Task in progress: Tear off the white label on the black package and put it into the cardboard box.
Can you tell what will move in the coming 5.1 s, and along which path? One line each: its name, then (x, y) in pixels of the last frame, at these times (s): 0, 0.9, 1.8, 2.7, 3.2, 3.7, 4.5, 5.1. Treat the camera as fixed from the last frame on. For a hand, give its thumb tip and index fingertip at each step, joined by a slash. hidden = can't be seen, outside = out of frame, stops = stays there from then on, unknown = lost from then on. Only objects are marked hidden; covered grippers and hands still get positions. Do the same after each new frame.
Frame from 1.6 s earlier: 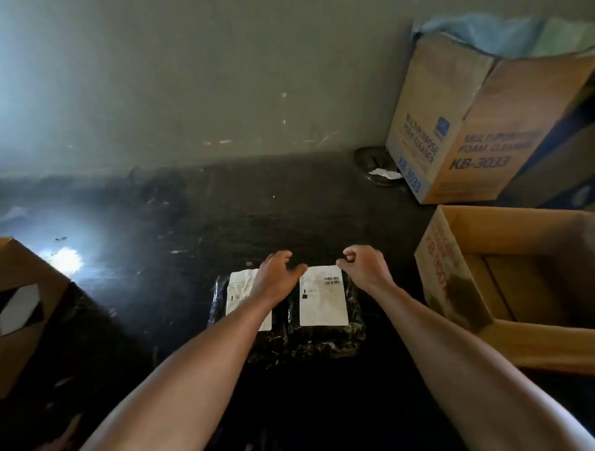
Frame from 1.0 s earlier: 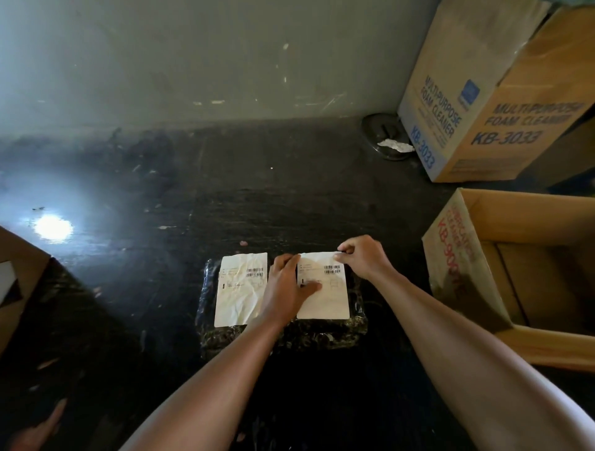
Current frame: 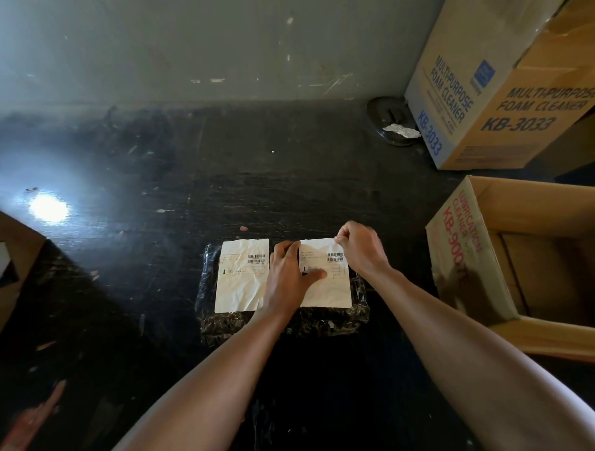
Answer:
left hand: (325, 271)/(297, 241) (320, 273)/(294, 244) (321, 273)/(296, 245) (319, 272)/(294, 244) (321, 272)/(296, 245) (321, 272)/(297, 245) (319, 284)/(301, 249) (322, 288)/(305, 257)
right hand: (339, 236)/(338, 238) (331, 235)/(332, 238) (330, 240)/(327, 242) (324, 240)/(327, 238) (325, 243)/(327, 244) (327, 248)/(331, 247) (334, 245)/(338, 245) (331, 250)/(334, 252)

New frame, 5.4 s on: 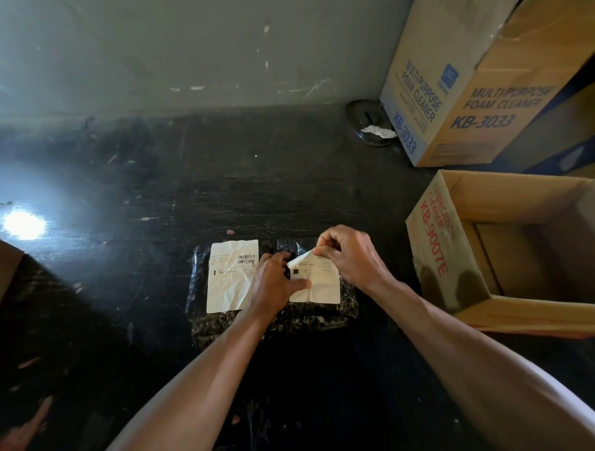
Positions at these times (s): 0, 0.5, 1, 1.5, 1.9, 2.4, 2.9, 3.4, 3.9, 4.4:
white shipping label: (315, 277) (317, 279) (319, 274) (318, 274) (322, 278) (316, 284) (320, 287) (324, 285) (323, 288) (322, 291)
left hand: (309, 282)/(287, 251) (312, 281)/(289, 254) (296, 285)/(295, 249) (298, 287)/(300, 241) (304, 291)/(306, 242) (303, 291)/(305, 244) (299, 285)/(306, 245) (304, 268)/(304, 244) (315, 262)/(307, 238) (316, 264)/(306, 238)
right hand: (315, 250)/(318, 250) (316, 251)/(319, 251) (327, 246)/(331, 244) (330, 243)/(331, 241) (332, 255)/(333, 254) (330, 269)/(332, 269) (342, 268)/(345, 267) (346, 261)/(351, 259) (339, 276)/(336, 272) (339, 290)/(339, 284)

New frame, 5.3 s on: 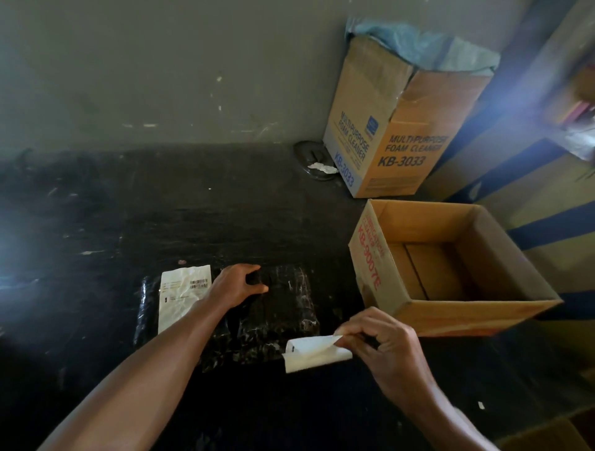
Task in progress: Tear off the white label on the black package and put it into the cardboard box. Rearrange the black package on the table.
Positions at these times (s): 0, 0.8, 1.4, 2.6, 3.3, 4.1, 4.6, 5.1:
white shipping label: (314, 353) (443, 228) (431, 263) hidden hidden hidden hidden hidden
black plastic-wrapped package: (277, 312) (277, 312) (277, 312) (277, 312) (277, 306) (279, 367) (284, 416) (293, 409)
left hand: (268, 288)/(258, 265) (356, 288)/(344, 258) (442, 286)/(400, 246) (288, 277)/(259, 256) (271, 312)/(247, 293) (273, 404)/(234, 364) outside/(244, 411) (290, 449)/(254, 405)
right hand: (341, 343)/(335, 336) (466, 223)/(468, 206) (431, 248)/(428, 252) (370, 236)/(377, 227) (283, 302)/(313, 279) (299, 391)/(316, 341) (306, 436)/(324, 381) (315, 426)/(330, 375)

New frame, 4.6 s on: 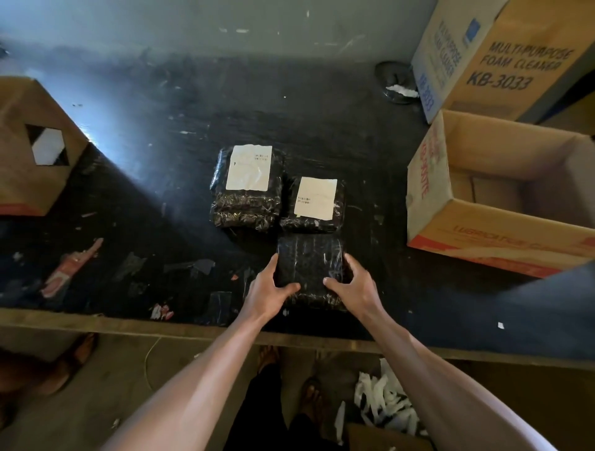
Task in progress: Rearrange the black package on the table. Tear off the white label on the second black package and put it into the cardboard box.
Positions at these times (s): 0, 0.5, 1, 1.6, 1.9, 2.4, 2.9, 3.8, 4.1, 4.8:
white shipping label: (315, 198) (315, 198) (315, 198) (315, 198) (315, 198) (320, 195) (320, 192) (320, 189) (319, 187) (318, 183)
left hand: (302, 283)/(281, 249) (310, 284)/(289, 252) (314, 218)/(304, 197) (315, 189)/(301, 173) (308, 191)/(295, 174) (311, 194)/(295, 174) stops
right hand: (325, 278)/(349, 253) (334, 279)/(356, 253) (342, 226)/(353, 211) (336, 185)/(342, 178) (334, 178)/(342, 173) (332, 180)/(332, 181) (332, 176)/(331, 178) (329, 173)/(329, 174) (329, 172)/(329, 173) (332, 169)/(331, 169)

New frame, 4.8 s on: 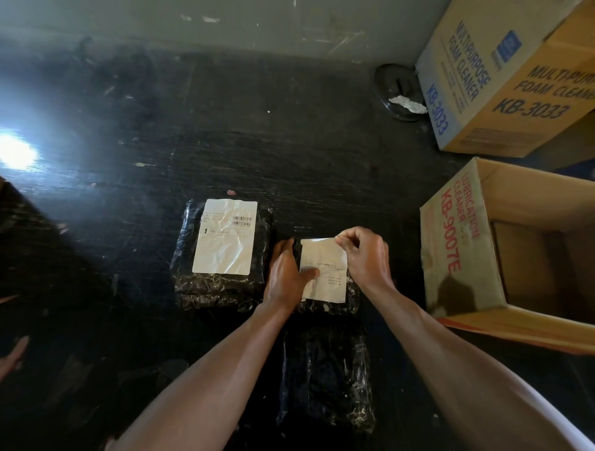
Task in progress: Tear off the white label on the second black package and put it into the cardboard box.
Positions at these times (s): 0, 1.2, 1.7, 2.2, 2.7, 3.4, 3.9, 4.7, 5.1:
white shipping label: (324, 270) (326, 275) (329, 277) (333, 278) (338, 276) (355, 285) (480, 218) (580, 216) (534, 217)
left hand: (315, 268)/(292, 240) (313, 295)/(296, 250) (314, 291)/(295, 249) (316, 294)/(305, 250) (316, 301)/(312, 260) (317, 308)/(313, 261) (327, 296)/(319, 260) (551, 277)/(534, 229) (549, 272)/(523, 220)
right hand: (339, 238)/(337, 238) (341, 246)/(341, 247) (350, 252)/(348, 248) (360, 253)/(358, 249) (365, 249)/(363, 247) (388, 261)/(388, 259) (540, 200)/(544, 197) outside (579, 225)/(588, 217)

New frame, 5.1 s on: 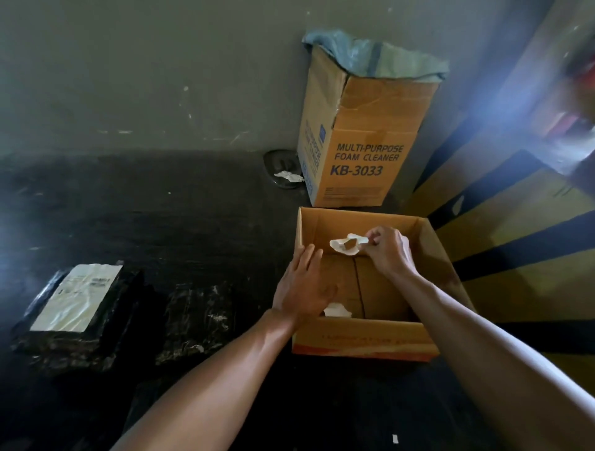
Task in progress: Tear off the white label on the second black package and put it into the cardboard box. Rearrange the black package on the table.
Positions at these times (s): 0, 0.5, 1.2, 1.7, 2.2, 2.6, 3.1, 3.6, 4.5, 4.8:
white shipping label: (349, 245) (343, 256) (351, 253) (344, 280) stops
black plastic-wrapped package: (197, 323) (197, 323) (197, 323) (197, 323) (197, 323) (197, 323) (197, 323) (197, 321) (156, 428) (156, 432)
left hand: (339, 282)/(318, 245) (337, 281)/(320, 248) (337, 282)/(320, 251) (336, 281)/(320, 250) (336, 280)/(316, 244) (317, 279)/(292, 243) (183, 296)/(160, 278) (176, 332)/(159, 312) outside/(97, 419) outside/(103, 421)
right hand: (361, 244)/(367, 237) (363, 243)/(361, 251) (370, 237)/(366, 247) (370, 240)/(367, 247) (363, 245)/(376, 238) (355, 249)/(378, 239) (247, 246)/(266, 234) (199, 326)/(233, 310) outside/(220, 404) outside/(219, 407)

